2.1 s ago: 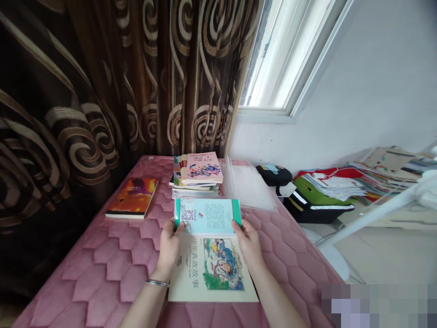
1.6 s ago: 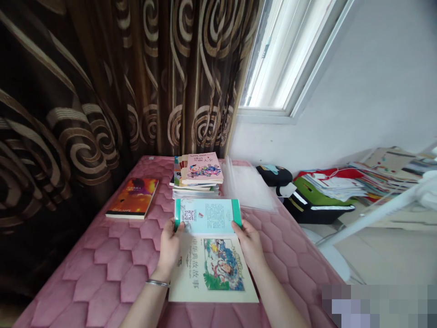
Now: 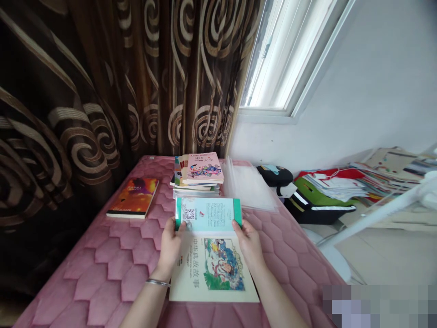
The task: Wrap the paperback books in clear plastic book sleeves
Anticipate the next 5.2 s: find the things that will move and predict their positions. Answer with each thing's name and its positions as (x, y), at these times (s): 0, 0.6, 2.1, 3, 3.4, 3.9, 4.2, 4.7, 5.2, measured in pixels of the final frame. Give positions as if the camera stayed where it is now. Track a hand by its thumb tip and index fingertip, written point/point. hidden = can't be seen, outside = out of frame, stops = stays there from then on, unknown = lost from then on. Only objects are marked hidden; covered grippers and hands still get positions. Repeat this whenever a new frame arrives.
green paperback book in clear sleeve: (211, 250) (211, 249) (211, 249) (210, 250) (210, 250) (210, 248) (209, 248) (210, 248) (208, 264)
left hand: (185, 221)/(183, 220) (186, 221)/(183, 222) (185, 222)/(183, 221) (185, 222)/(183, 222) (185, 221)/(183, 224) (184, 221)/(181, 221) (180, 224)/(173, 213) (221, 306)/(223, 277) (214, 313)/(221, 301)
right hand: (232, 222)/(229, 221) (233, 222)/(228, 221) (232, 222)/(227, 222) (231, 223)/(227, 222) (231, 222)/(227, 221) (231, 221)/(228, 221) (231, 221)/(229, 222) (230, 220)/(227, 220) (227, 228)/(229, 236)

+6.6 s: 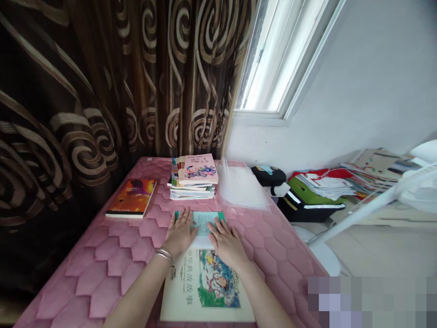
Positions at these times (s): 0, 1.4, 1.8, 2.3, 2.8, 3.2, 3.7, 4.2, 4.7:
left hand: (199, 228)/(194, 212) (195, 224)/(193, 212) (189, 227)/(189, 212) (196, 225)/(193, 212) (192, 225)/(188, 211) (190, 226)/(189, 213) (194, 247)/(191, 231) (195, 251)/(190, 234) (196, 251)/(190, 238)
right hand: (211, 234)/(208, 224) (210, 224)/(215, 212) (190, 221)/(192, 213) (213, 223)/(218, 214) (213, 223)/(217, 213) (192, 223)/(198, 214) (210, 224)/(216, 215) (171, 212)/(183, 213) (170, 234)/(181, 231)

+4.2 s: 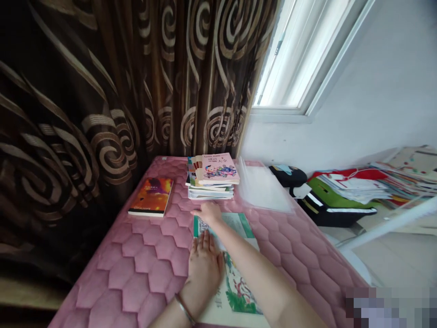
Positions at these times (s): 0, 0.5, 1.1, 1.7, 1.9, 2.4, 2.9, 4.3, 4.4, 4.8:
left hand: (219, 252)/(211, 235) (219, 252)/(211, 238) (218, 252)/(211, 238) (218, 251)/(212, 235) (216, 251)/(212, 235) (218, 251)/(213, 234) (256, 253)/(246, 236) stops
right hand: (190, 211)/(201, 213) (191, 234)/(201, 231) (189, 225)/(198, 225) (195, 209)/(198, 210) (206, 224)/(204, 220) (246, 249)/(240, 238) (246, 232)/(251, 231) (245, 233)/(251, 230) (246, 236)/(252, 232) (241, 208)/(246, 213)

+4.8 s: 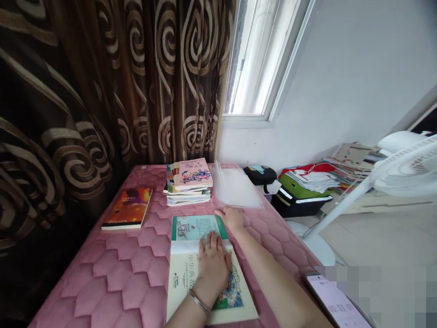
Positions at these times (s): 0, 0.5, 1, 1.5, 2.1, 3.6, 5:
green paperback book in clear sleeve: (206, 265) (205, 266) (204, 267) (205, 267) (203, 267) (194, 258) (198, 260)
left hand: (229, 250)/(221, 236) (221, 250)/(217, 238) (200, 235)/(197, 219) (188, 232)/(185, 218) (195, 225)/(190, 215) (167, 255)/(168, 254) (197, 249)/(192, 224)
right hand: (217, 210)/(223, 214) (212, 228)/(210, 218) (194, 225)/(194, 217) (207, 225)/(214, 215) (211, 318)/(203, 281) (234, 252)/(219, 252) (176, 242)/(176, 231)

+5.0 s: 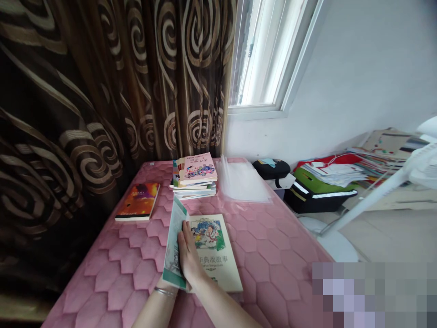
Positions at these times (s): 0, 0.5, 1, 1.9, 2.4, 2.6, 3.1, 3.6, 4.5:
green paperback book in clear sleeve: (201, 250) (209, 249) (213, 251) (214, 253) (213, 253) (213, 253) (212, 248) (212, 242) (214, 242)
left hand: (200, 240)/(195, 216) (200, 226)/(195, 213) (221, 237)/(210, 219) (221, 229)/(217, 216) (192, 237)/(192, 224) (190, 240)/(188, 232) (204, 231)/(199, 226) (201, 231)/(196, 223) (199, 240)/(204, 222)

